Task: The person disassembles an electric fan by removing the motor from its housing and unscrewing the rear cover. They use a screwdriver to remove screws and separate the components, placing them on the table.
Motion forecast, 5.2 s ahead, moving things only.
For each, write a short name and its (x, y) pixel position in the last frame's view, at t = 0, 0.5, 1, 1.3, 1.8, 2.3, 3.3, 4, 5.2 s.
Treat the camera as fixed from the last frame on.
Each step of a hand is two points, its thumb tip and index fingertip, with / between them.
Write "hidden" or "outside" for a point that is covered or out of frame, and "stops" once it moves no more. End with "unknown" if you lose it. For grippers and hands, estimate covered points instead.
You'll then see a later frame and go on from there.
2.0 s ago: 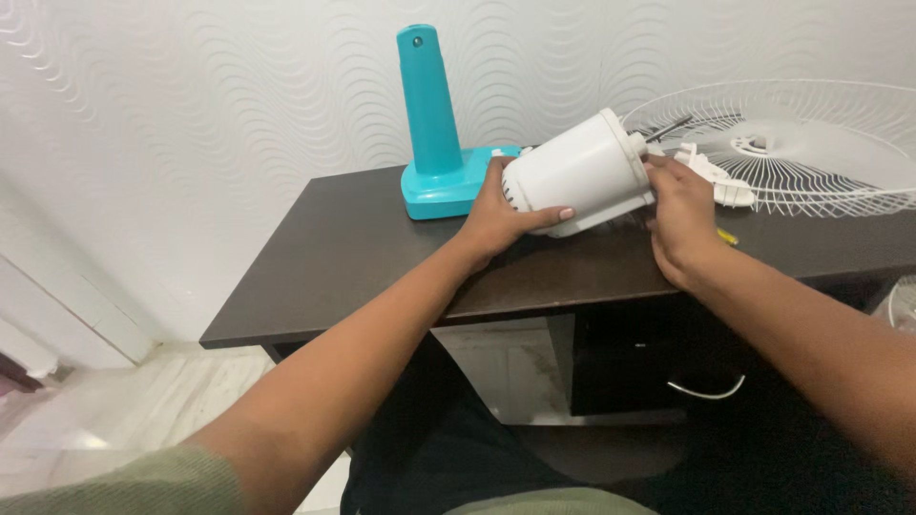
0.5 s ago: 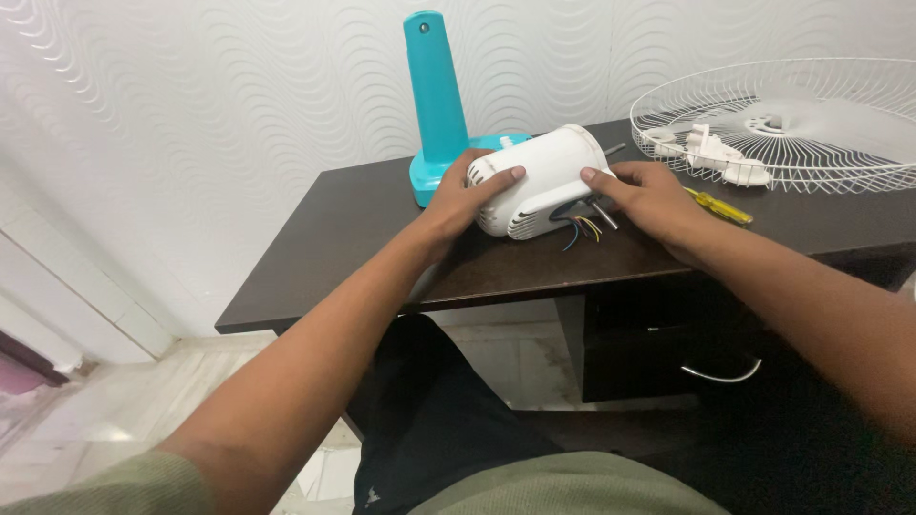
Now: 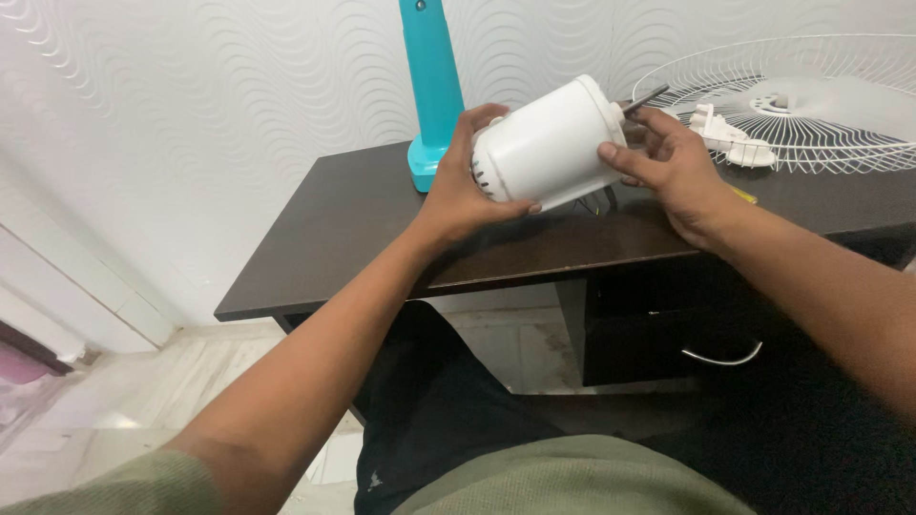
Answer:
white fan motor housing: (550, 146) (563, 147) (535, 149) (529, 148) (532, 140) (542, 145) (535, 145) (535, 146) (523, 143)
yellow screwdriver: (743, 195) (743, 195) (743, 195) (684, 179) (670, 106) (637, 77) (586, 94) (575, 63) (511, 1)
left hand: (535, 211)/(503, 109) (563, 205)/(535, 105) (550, 199)/(504, 119) (549, 194)/(504, 122) (551, 191)/(496, 108) (554, 201)/(505, 107) (550, 200)/(499, 109) (548, 198)/(498, 110) (541, 179)/(480, 113)
right hand: (604, 154)/(614, 121) (565, 172)/(585, 89) (652, 143)/(677, 129) (677, 195)/(685, 175) (677, 126)/(671, 120) (633, 107)/(639, 97) (607, 96)/(633, 80) (607, 114)/(604, 91) (581, 84)/(563, 74)

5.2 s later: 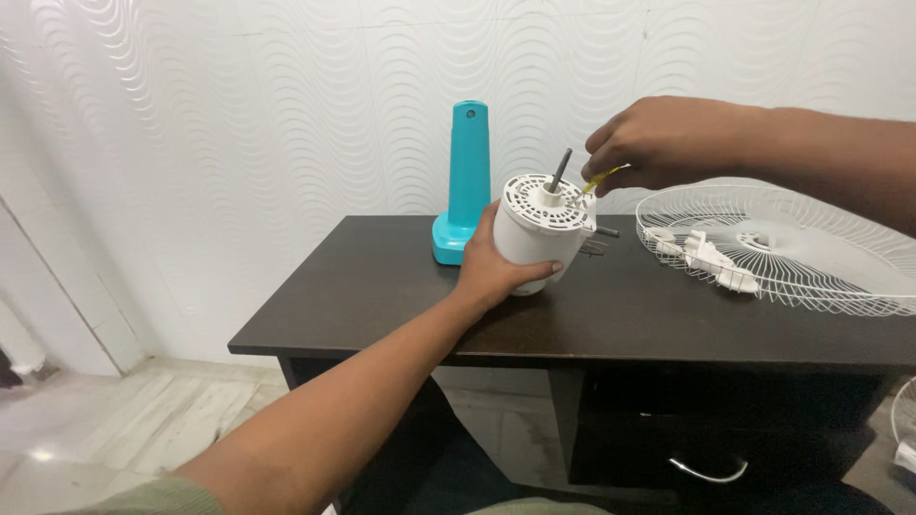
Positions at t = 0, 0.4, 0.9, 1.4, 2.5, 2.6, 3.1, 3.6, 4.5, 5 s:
right hand: (602, 196)/(587, 184) (593, 190)/(594, 176) (597, 195)/(592, 182) (589, 184)/(624, 178) (590, 182)/(616, 167) (596, 178)/(624, 166) (596, 179)/(617, 170) (586, 178)/(611, 166) (590, 179)/(608, 169) (582, 183)/(600, 173)

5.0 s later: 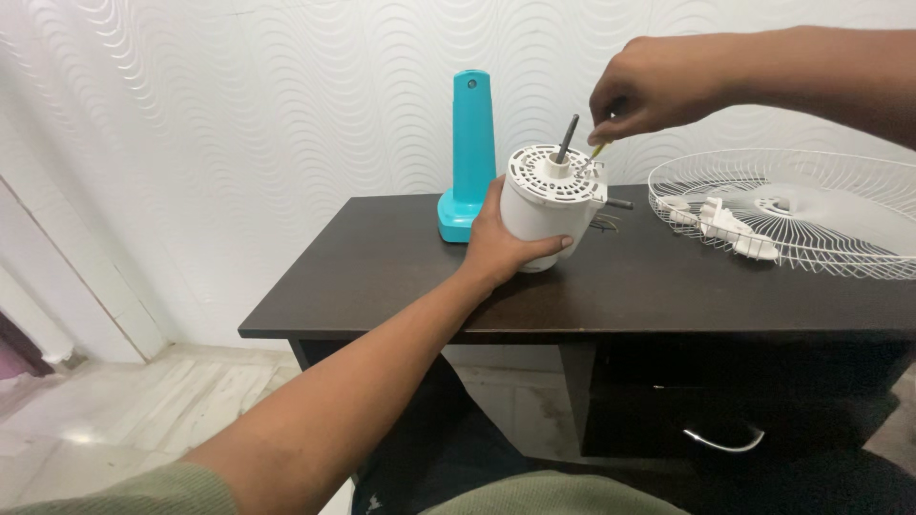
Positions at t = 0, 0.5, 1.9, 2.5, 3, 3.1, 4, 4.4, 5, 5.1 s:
yellow screwdriver: (600, 146) (609, 129) (608, 142) (601, 144) (605, 134) (599, 141) (621, 133) (632, 126) (623, 126) (621, 128)
right hand: (587, 151)/(607, 140) (594, 158)/(600, 143) (616, 147)/(614, 137) (583, 181)/(589, 165) (587, 180)/(594, 161) (585, 181)/(597, 161) (625, 146)/(621, 124) (646, 122)/(644, 113) (630, 137)/(621, 120) (628, 137)/(619, 122)

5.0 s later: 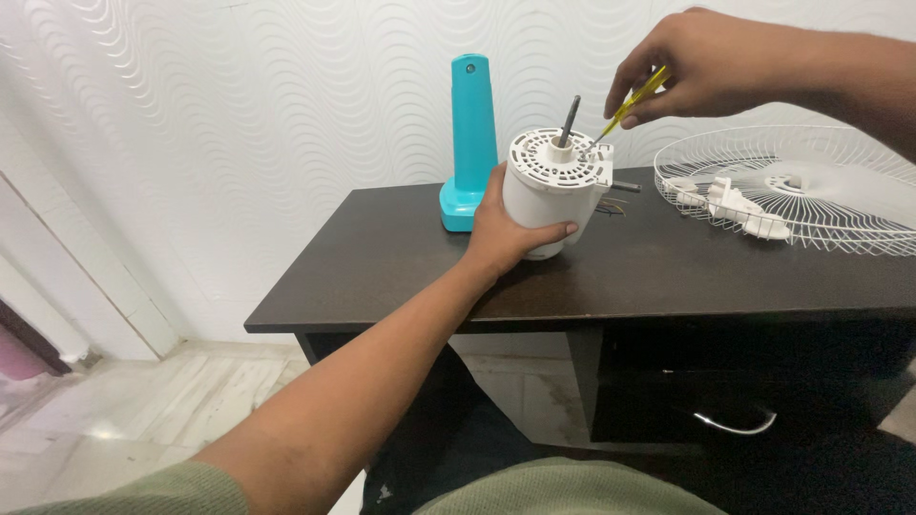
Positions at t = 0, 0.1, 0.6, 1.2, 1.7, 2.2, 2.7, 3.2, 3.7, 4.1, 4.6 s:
yellow screwdriver: (627, 107) (625, 109) (623, 106) (623, 117) (625, 131) (645, 127) (617, 123) stops
right hand: (634, 118)/(624, 101) (632, 119)/(622, 103) (613, 122)/(617, 103) (615, 137)/(623, 122) (626, 147)/(620, 129) (645, 131)/(653, 117) (592, 167)/(606, 151) (596, 169)/(607, 154) (599, 169)/(608, 155) stops

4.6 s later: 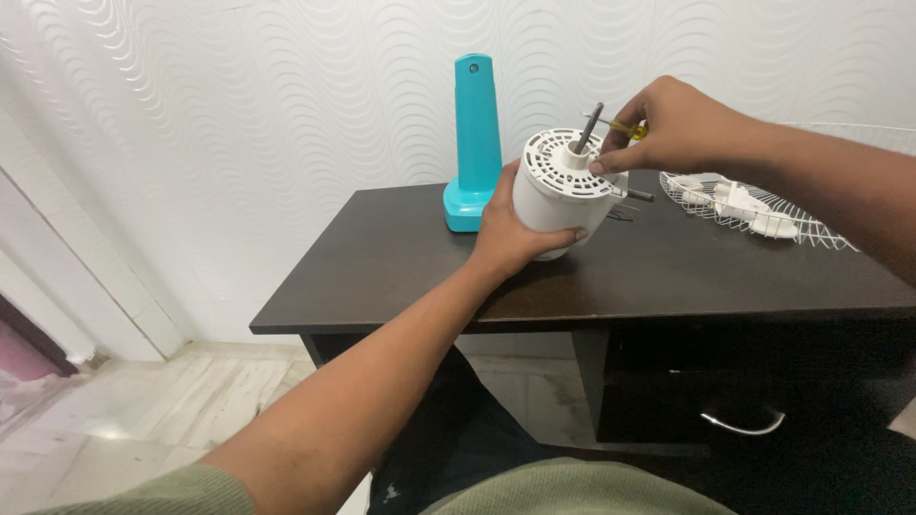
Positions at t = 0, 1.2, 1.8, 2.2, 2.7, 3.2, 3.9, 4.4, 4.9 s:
white fan motor housing: (564, 189) (564, 189) (567, 191) (567, 188) (566, 191) (563, 189) (518, 177) (527, 177) (564, 183)
yellow screwdriver: (621, 129) (624, 127) (616, 132) (617, 127) (613, 127) (626, 125) (649, 207) (684, 195) (697, 127)
left hand: (580, 234)/(532, 159) (583, 237)/(534, 159) (583, 239)/(537, 158) (582, 236)/(536, 158) (582, 238)/(535, 158) (582, 236)/(531, 159) (552, 200)/(491, 162) (557, 204)/(492, 159) (577, 233)/(527, 156)
right hand: (605, 175)/(618, 159) (610, 176)/(611, 161) (607, 176)/(615, 159) (610, 177)/(609, 158) (610, 179)/(603, 152) (608, 172)/(601, 144) (639, 235)/(636, 223) (669, 215)/(674, 193) (693, 147)/(697, 127)

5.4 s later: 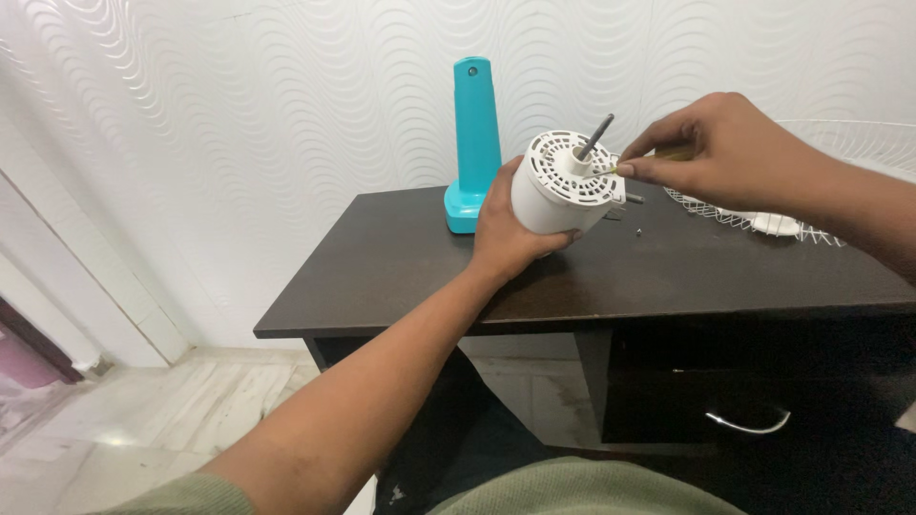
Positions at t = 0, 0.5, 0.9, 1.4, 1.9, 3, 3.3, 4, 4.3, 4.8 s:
yellow screwdriver: (644, 162) (614, 177) (611, 186) (598, 173) (592, 167) (588, 156) (587, 153) (599, 144) (586, 158) (588, 166)
right hand: (624, 177)/(633, 166) (616, 172)/(638, 182) (611, 190)/(631, 182) (638, 155)/(585, 163) (599, 174)/(610, 163) (603, 157)/(577, 166) (600, 167)/(630, 146) (594, 164)/(570, 154) (592, 162)/(602, 149) (584, 161)/(596, 151)

